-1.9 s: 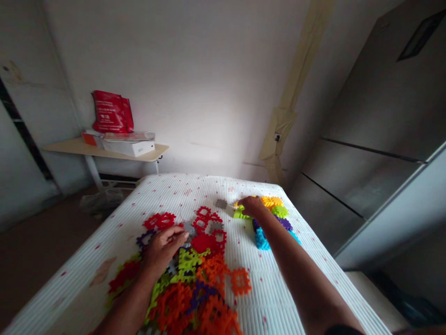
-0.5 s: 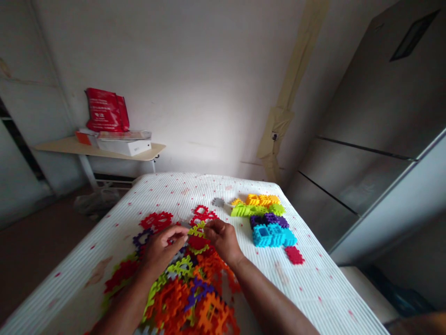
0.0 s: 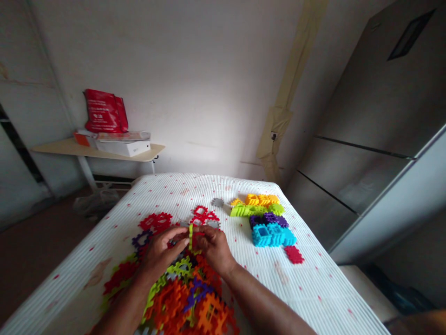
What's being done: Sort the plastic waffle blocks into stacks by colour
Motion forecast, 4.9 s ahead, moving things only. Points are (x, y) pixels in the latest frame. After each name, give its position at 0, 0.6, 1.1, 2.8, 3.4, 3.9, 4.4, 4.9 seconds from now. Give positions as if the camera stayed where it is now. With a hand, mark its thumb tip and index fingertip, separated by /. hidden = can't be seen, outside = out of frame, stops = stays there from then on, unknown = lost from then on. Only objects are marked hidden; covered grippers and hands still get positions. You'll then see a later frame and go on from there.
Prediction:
lime green square waffle block: (191, 236) (189, 228) (192, 238) (237, 210) stops
solid red waffle block: (197, 241) (197, 241) (197, 241) (197, 241) (197, 241) (194, 240) (200, 223) (223, 244)
left hand: (187, 238)/(189, 231) (183, 233)/(186, 227) stops
right hand: (196, 240)/(189, 238) (202, 240)/(190, 231) (191, 246)/(194, 224) (244, 208)/(234, 201) (228, 215)/(221, 206) (190, 251)/(193, 237) (208, 220)/(200, 225) (232, 259)/(225, 234)

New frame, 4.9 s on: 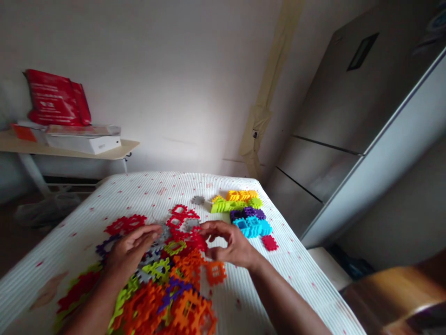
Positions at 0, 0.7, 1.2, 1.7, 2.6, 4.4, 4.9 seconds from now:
solid red waffle block: (197, 240) (272, 243) stops
left hand: (159, 231)/(159, 228) (152, 226)/(150, 225) (150, 230)/(148, 225) (137, 229)/(136, 221) (146, 199)/(144, 198) unknown
right hand: (209, 254)/(201, 231) (271, 243)/(275, 238) (269, 243)/(273, 240) (270, 239)/(274, 235) (260, 254)/(259, 261) (226, 285)/(222, 261) (213, 291)/(213, 269)

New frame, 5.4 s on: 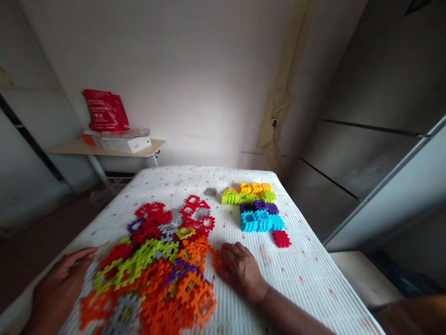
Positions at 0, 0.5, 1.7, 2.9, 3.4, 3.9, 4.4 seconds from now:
orange square frame block: (220, 261) (223, 256) (199, 268) (207, 293) stops
left hand: (89, 254)/(94, 253) (92, 255)/(96, 251) (110, 258)/(112, 254) (106, 254)/(112, 240) (108, 253)/(116, 239) stops
right hand: (221, 268)/(218, 257) (228, 258)/(223, 255) (216, 257)/(211, 252) (185, 242)/(179, 229) (178, 234)/(178, 238) (168, 241)/(168, 232) (191, 245)/(191, 246)

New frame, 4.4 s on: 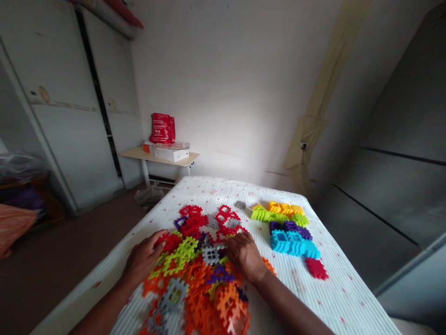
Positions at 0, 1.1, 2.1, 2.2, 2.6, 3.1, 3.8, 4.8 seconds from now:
grey window waffle block: (211, 253) (219, 255) (229, 262) (230, 262) hidden hidden hidden hidden
left hand: (163, 241)/(166, 232) (162, 241)/(165, 232) (162, 241)/(165, 233) (162, 241)/(164, 233) (163, 242)/(165, 233) (163, 241)/(165, 234) (160, 240)/(161, 236) (155, 237)/(151, 237)
right hand: (227, 249)/(226, 251) (235, 265)/(237, 264) (225, 281)/(236, 277) (227, 278)/(238, 276) (219, 288)/(219, 261) (221, 289)/(228, 282) (222, 285)/(223, 275) (222, 285)/(223, 275)

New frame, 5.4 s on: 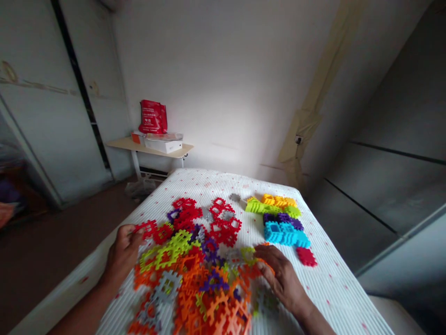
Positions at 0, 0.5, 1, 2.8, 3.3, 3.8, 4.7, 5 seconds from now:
red square waffle block: (146, 229) (147, 228) (146, 229) (289, 263) (289, 256) (289, 252) stops
right hand: (260, 265)/(252, 257) (254, 300)/(255, 262) (242, 281)/(243, 257) (290, 272)/(290, 265) (292, 264)/(289, 260) (289, 259)/(288, 259) (282, 264)/(278, 263) (283, 264)/(278, 264)

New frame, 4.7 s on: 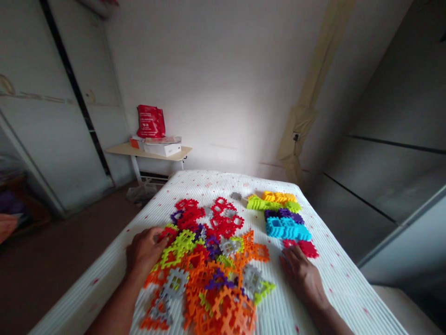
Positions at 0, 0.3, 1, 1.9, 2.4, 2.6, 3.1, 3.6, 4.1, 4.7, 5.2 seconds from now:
red window waffle block: (167, 234) (174, 233) (195, 229) (293, 246) stops
red open waffle block: hidden hidden hidden hidden hidden (187, 223) (187, 223) (188, 224) (192, 222) (235, 255) (248, 267)
right hand: (285, 257)/(281, 256) (285, 257)/(281, 257) (274, 257)/(270, 252) (291, 253)/(294, 245) (292, 252)/(295, 249) (291, 252)/(294, 249) (290, 250)/(291, 247) (286, 251)/(284, 244) (285, 251)/(283, 247) (250, 265)/(249, 252) (255, 283)/(255, 269)

